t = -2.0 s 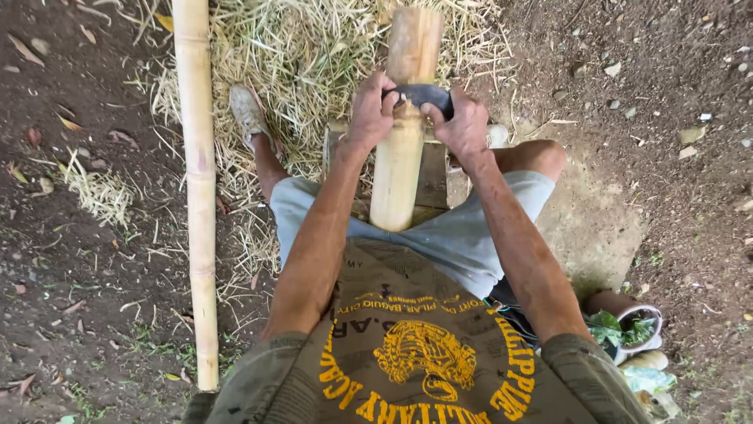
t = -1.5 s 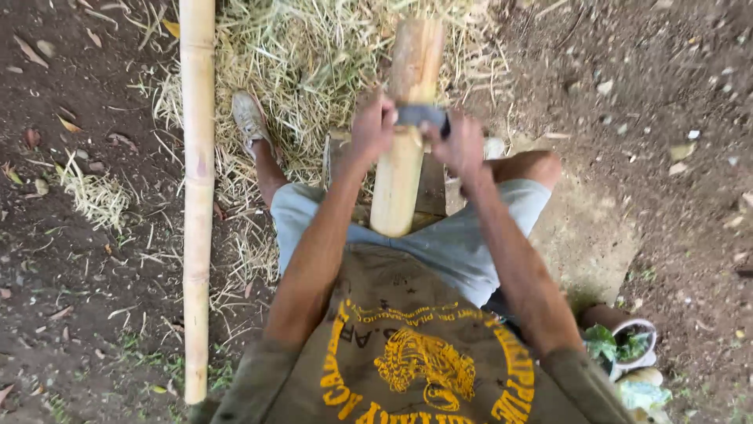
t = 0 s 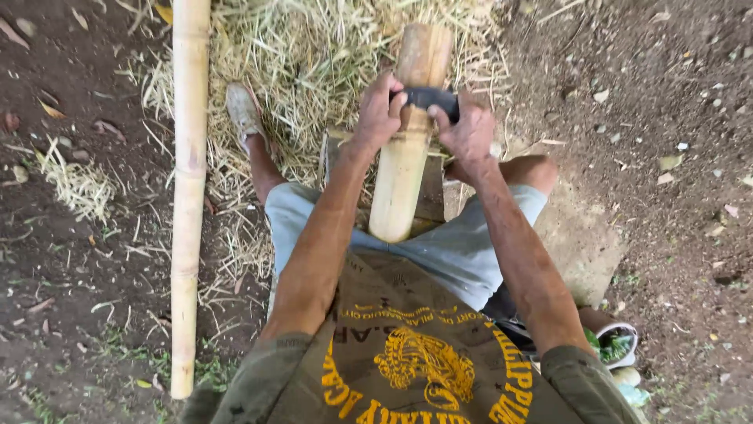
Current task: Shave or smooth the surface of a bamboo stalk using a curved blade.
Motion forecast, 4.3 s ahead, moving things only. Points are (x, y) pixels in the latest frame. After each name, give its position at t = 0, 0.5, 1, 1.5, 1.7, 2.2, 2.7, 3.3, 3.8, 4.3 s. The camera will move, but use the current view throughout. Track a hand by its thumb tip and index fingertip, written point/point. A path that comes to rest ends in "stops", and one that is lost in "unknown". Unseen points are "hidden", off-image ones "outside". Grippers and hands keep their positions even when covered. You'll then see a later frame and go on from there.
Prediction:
curved dark blade: (432, 99) (429, 103) (422, 149) (439, 73) (434, 88) (434, 121) (427, 145) (426, 118) (461, 75) (427, 125)
short thick bamboo section: (408, 133) (408, 133) (408, 133) (408, 133) (408, 133) (408, 133) (408, 133) (408, 133) (415, 145) (424, 111)
left hand: (402, 92)/(396, 86) (394, 108)/(395, 106) (393, 153)/(388, 145) (408, 74)/(402, 71) (405, 87)/(401, 84) (399, 126)/(398, 120) (398, 146)/(391, 143) (375, 120)/(377, 147) (429, 179)/(419, 159) (382, 125)/(385, 137)
right hand: (430, 101)/(456, 100) (424, 117)/(453, 113) (420, 162)/(443, 153) (435, 82)/(462, 76) (430, 102)/(455, 98) (435, 131)/(460, 112) (425, 156)/(451, 149) (440, 138)/(449, 135) (477, 79)/(474, 65) (451, 135)/(456, 137)

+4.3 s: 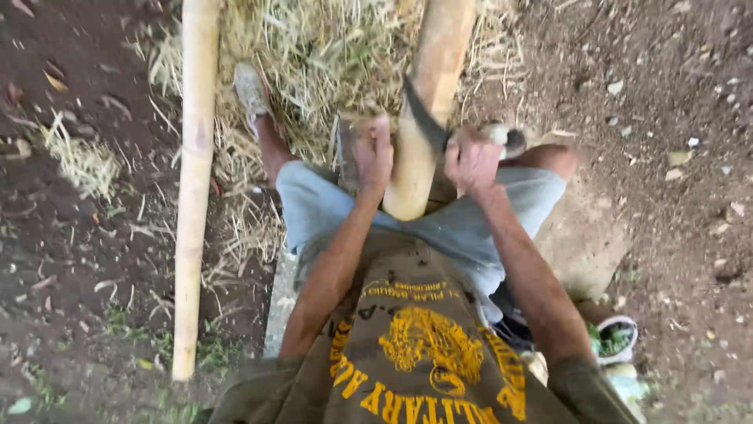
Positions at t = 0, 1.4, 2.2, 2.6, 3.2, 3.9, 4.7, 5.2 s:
curved dark blade: (429, 124) (425, 155) (423, 150) (422, 131) (421, 147) (425, 147) (427, 140) (428, 158)
left hand: (384, 122)/(387, 134) (367, 115)/(375, 118) (367, 110)/(362, 114) (364, 93)/(369, 106) (361, 111)/(365, 124) (365, 113)/(373, 129) (372, 107)/(373, 110) (369, 126)/(377, 136)
right hand: (454, 135)/(459, 137) (482, 120)/(471, 126) (481, 122)/(472, 128) (481, 92)/(470, 99) (489, 107)/(479, 114) (493, 106)/(487, 113) (495, 97)/(486, 100) (493, 112)/(490, 114)

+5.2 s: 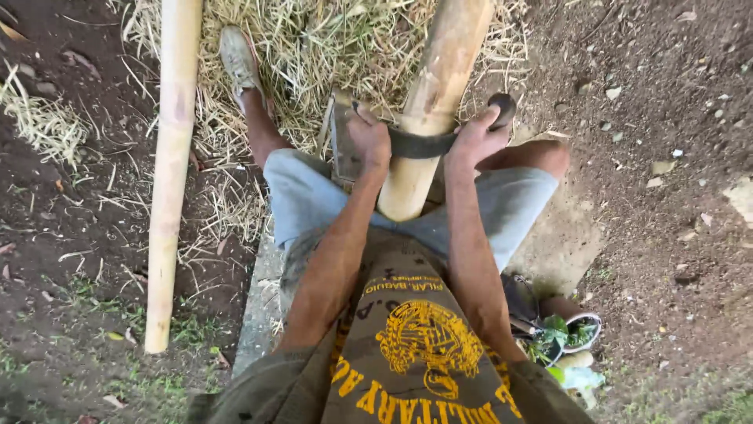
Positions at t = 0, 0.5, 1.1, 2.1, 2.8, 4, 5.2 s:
curved dark blade: (422, 146) (427, 120) (427, 131) (425, 127) (432, 103) stops
left hand: (363, 105)/(370, 115) (367, 81)/(373, 93) (369, 93)/(377, 110) (366, 94)/(374, 107) (382, 77)/(388, 86) (371, 70)/(377, 79) (372, 69)/(383, 75)
right hand: (497, 105)/(492, 106) (504, 77)/(495, 83) (503, 88)/(502, 95) (498, 83)/(488, 92) (510, 58)/(497, 72) (513, 61)/(505, 71) (512, 63)/(504, 67)

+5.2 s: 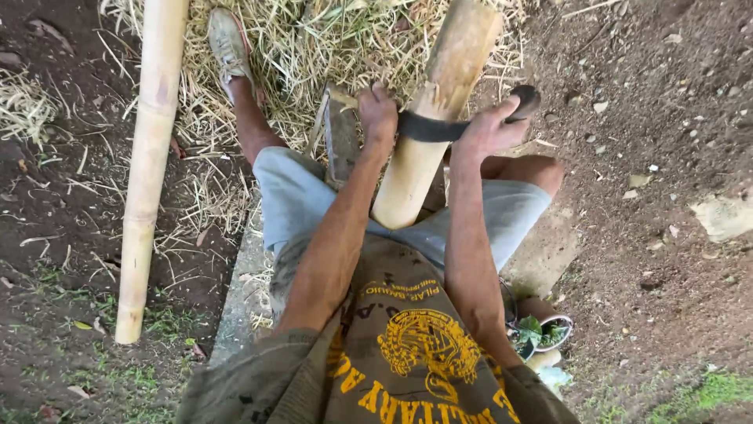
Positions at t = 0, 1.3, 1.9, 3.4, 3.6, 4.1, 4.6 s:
curved dark blade: (435, 130) (431, 149) (425, 145) (409, 166) (410, 167) (406, 167) (401, 177)
left hand: (377, 86)/(387, 93) (375, 99)/(380, 106) (374, 92)/(373, 100) (364, 113)/(362, 126) (379, 119)/(375, 138) (365, 117)/(369, 124) (354, 127)/(360, 131)
right hand: (517, 98)/(508, 101) (506, 119)/(492, 118) (494, 119)/(480, 123) (470, 139)/(459, 139) (470, 139)/(462, 137) (468, 139)/(456, 138) (469, 149)/(456, 153)

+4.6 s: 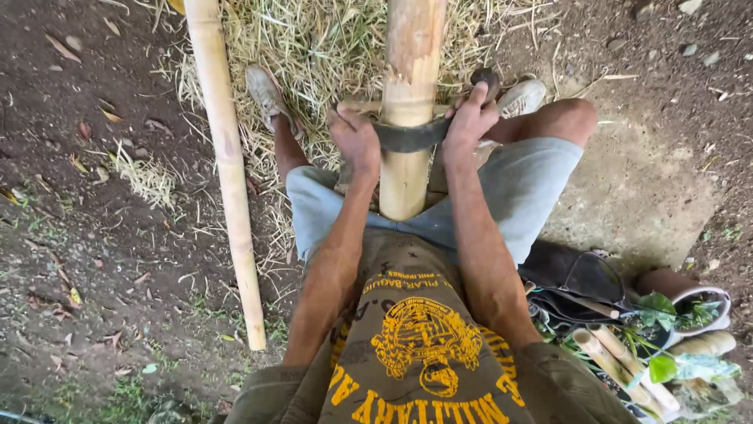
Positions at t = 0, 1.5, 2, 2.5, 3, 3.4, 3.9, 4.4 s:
curved dark blade: (413, 138) (426, 130) (441, 136) (438, 124) (434, 97) (424, 111) (420, 97) (422, 103)
short thick bamboo section: (409, 104) (416, 156) (407, 123) stops
left hand: (343, 106)/(354, 108) (437, 202)/(417, 168) (401, 169)/(363, 142) (404, 134)/(402, 131) (404, 95)/(403, 90) (396, 118)/(400, 113) (392, 101)/(388, 105) (395, 109)/(394, 107)
right hand: (484, 83)/(473, 93) (499, 104)/(489, 97) (527, 88)/(513, 90) (487, 115)/(479, 124) (442, 108)/(446, 91) (454, 115)/(450, 109) (441, 107)/(450, 105) (442, 100)/(450, 104)

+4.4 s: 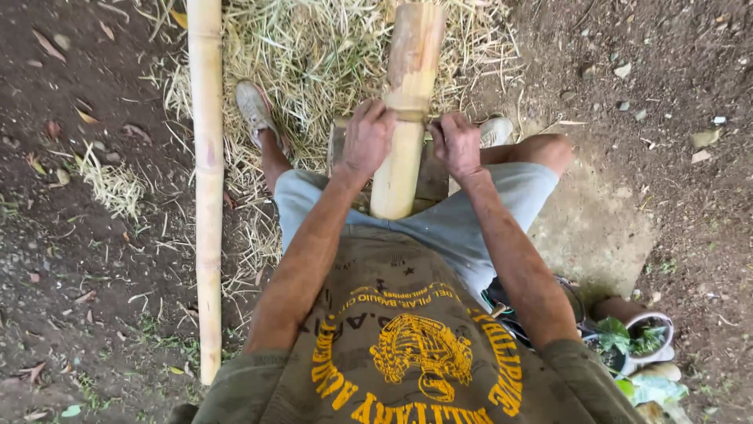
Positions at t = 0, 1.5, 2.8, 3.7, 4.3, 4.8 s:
curved dark blade: (415, 115) (414, 122) (437, 100) (429, 92) (427, 103) (446, 86)
left hand: (391, 119)/(390, 117) (386, 122)/(390, 122) (411, 178)/(419, 156) (406, 96)/(405, 91) (402, 100)/(401, 92) (403, 152)/(397, 138)
right hand: (434, 115)/(441, 118) (436, 118)/(442, 119) (443, 109)/(450, 108) (444, 99)/(449, 97) (442, 110)/(445, 107) (440, 100)/(458, 107)

